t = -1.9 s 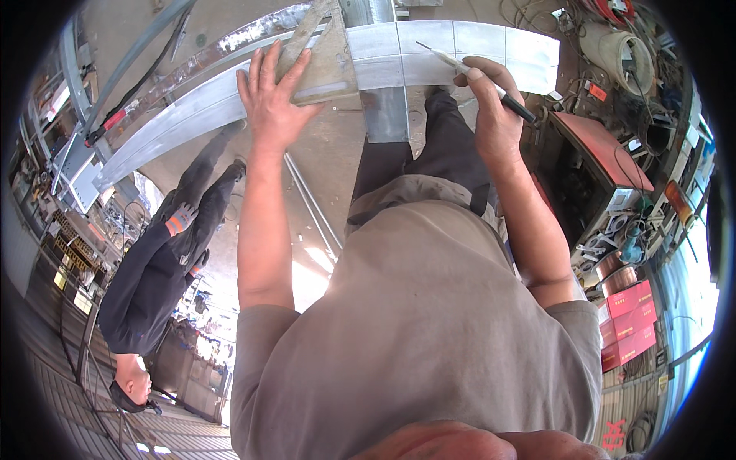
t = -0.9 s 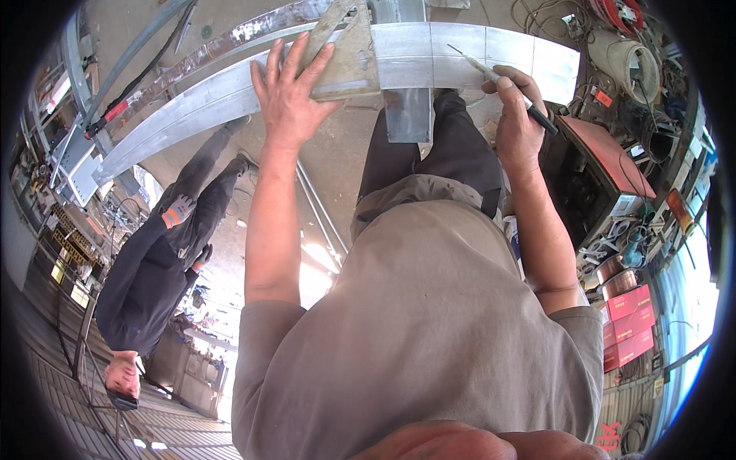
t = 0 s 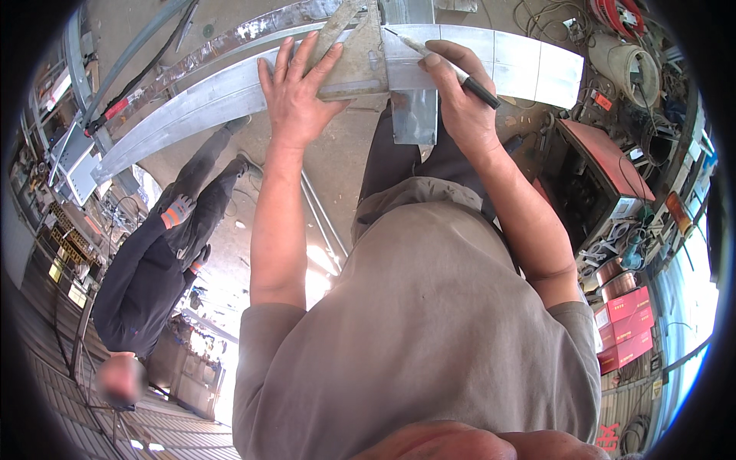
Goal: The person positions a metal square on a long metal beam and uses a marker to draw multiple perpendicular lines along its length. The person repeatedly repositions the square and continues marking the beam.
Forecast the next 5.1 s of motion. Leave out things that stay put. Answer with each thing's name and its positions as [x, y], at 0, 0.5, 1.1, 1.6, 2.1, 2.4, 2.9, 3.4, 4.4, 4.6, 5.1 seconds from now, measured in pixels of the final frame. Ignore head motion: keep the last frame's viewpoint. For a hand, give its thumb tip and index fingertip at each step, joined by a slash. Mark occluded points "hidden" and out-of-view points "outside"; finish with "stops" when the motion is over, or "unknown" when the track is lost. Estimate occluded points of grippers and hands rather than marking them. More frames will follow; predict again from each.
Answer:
metal triangular speed square: [357, 58] [359, 57] [359, 57] [360, 56] [337, 57] [303, 61] [311, 62] [318, 62] stops
white marker with black end: [444, 64] [439, 65] [435, 68] [457, 122] [480, 63] [486, 65] [483, 64] [481, 64] [402, 65] [385, 64] [383, 68]
left hand: [342, 102]/[343, 48] [345, 102]/[345, 49] [344, 101]/[345, 48] [347, 100]/[345, 47] [332, 100]/[321, 51] [299, 105]/[288, 59] [307, 107]/[296, 58] [311, 106]/[302, 56] unknown
right hand: [428, 59]/[427, 47] [422, 62]/[423, 49] [416, 63]/[420, 49] [439, 117]/[433, 111] [478, 60]/[467, 48] [487, 60]/[474, 48] [485, 61]/[474, 50] [483, 61]/[473, 52] [392, 62]/[391, 51] [367, 62]/[371, 49] [366, 65]/[370, 53]

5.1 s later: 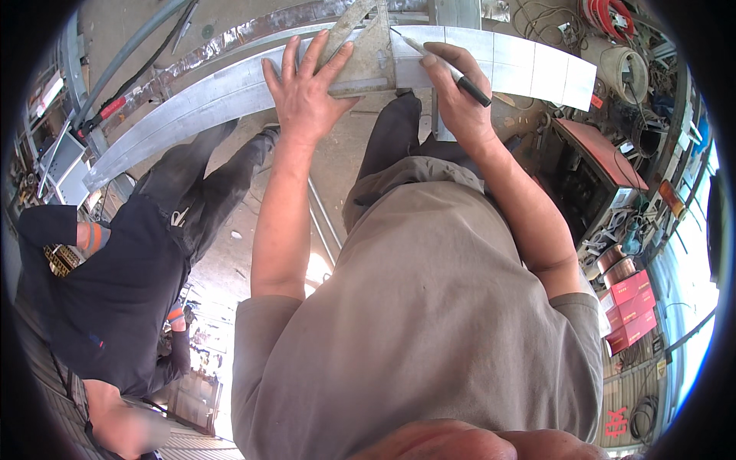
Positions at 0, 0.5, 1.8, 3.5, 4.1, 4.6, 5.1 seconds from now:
metal triangular speed square: [365, 54] [364, 54] [319, 66] [322, 66] [321, 65] [320, 65] [306, 67]
white marker with black end: [443, 66] [466, 103] [493, 61] [397, 70] [392, 68] [405, 105] [428, 72]
right hand: [428, 61]/[428, 50] [453, 101]/[444, 93] [496, 57]/[485, 43] [389, 62]/[384, 53] [376, 64]/[379, 54] [390, 99]/[386, 95] [426, 66]/[415, 58]

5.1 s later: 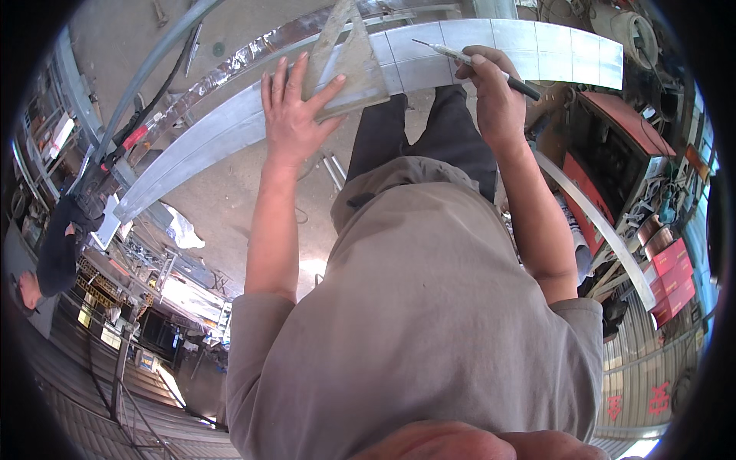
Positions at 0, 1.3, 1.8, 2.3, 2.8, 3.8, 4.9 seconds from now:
metal triangular speed square: [348, 70] [318, 80] [320, 81] [322, 81] [325, 80] [286, 90] [290, 94]
white marker with black end: [478, 66] [480, 65] [409, 68] [394, 69] [414, 108] [431, 61] [443, 60]
left hand: [338, 118]/[344, 81] [306, 129]/[314, 95] [307, 127]/[315, 93] [309, 126]/[317, 93] [310, 124]/[318, 91] [286, 133]/[282, 106] [279, 139]/[283, 116]
right hand: [477, 60]/[462, 52] [479, 59]/[465, 51] [395, 66]/[390, 56] [374, 70]/[372, 57] [396, 107]/[393, 100] [428, 55]/[415, 48] [444, 56]/[434, 44]

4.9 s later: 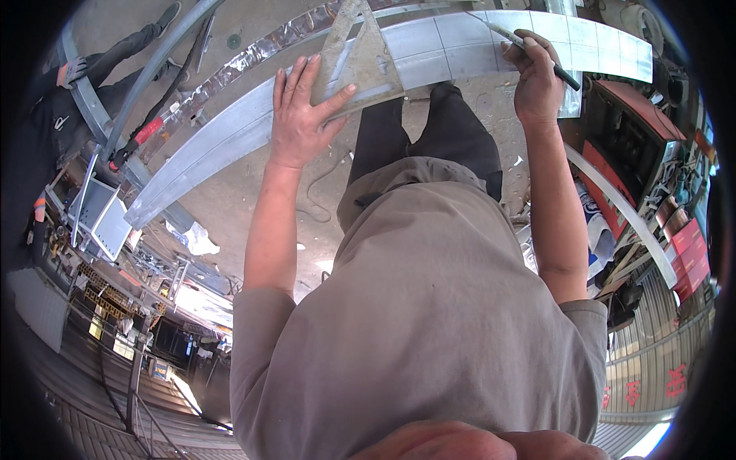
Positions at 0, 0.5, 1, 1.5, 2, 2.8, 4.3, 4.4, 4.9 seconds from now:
white marker with black end: [526, 47] [525, 48] [524, 48] [525, 47] [479, 54] [444, 60] [443, 66] [448, 75] [493, 95]
right hand: [529, 43]/[514, 31] [528, 42]/[512, 32] [528, 42]/[513, 32] [529, 43]/[514, 31] [480, 51]/[465, 41] [430, 54]/[425, 43] [431, 62]/[427, 52] [436, 69]/[431, 61] [476, 92]/[466, 81]

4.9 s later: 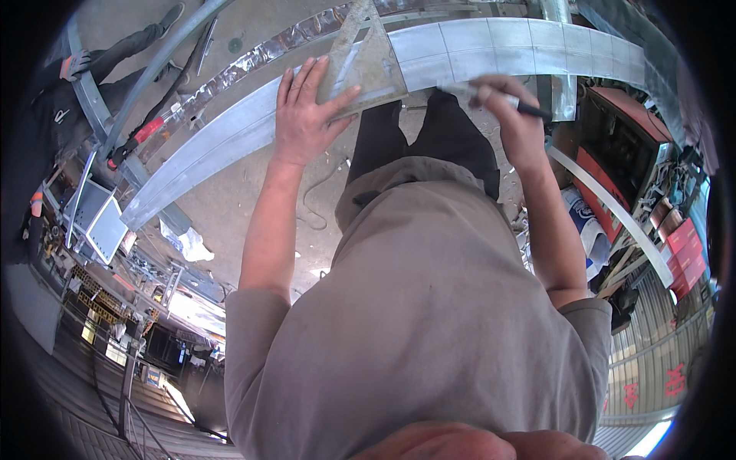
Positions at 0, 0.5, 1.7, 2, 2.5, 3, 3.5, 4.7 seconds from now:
metal triangular speed square: [367, 68] [363, 68] [326, 82] stops
white marker with black end: [495, 98] [481, 48] [475, 46] [475, 46] [475, 46] [474, 47] [476, 45] [401, 79]
left hand: [348, 120]/[360, 87] [347, 119]/[336, 103] [313, 130]/[300, 121] stops
right hand: [478, 94]/[468, 85] [475, 39]/[461, 32] [473, 39]/[461, 31] unknown

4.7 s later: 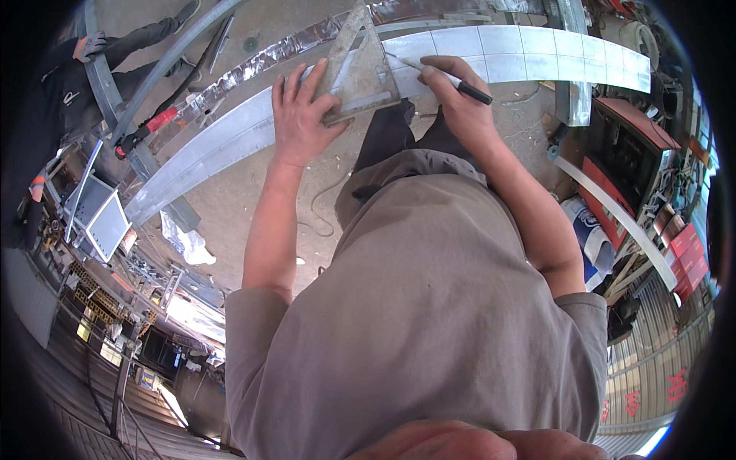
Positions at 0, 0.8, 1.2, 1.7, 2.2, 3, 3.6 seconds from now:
metal triangular speed square: [362, 75] [358, 75] [329, 84] stops
white marker with black end: [439, 76] [463, 59] [471, 59] [479, 57] [478, 57] [451, 66] [392, 79]
left hand: [344, 122]/[333, 107] [346, 123]/[337, 111] [321, 132]/[311, 125] [312, 136]/[302, 130] stops
right hand: [427, 73]/[423, 65] [462, 51]/[448, 46] [470, 52]/[455, 45] [478, 50]/[466, 41] [478, 51]/[465, 41] [443, 59]/[434, 50] [378, 72]/[377, 66]

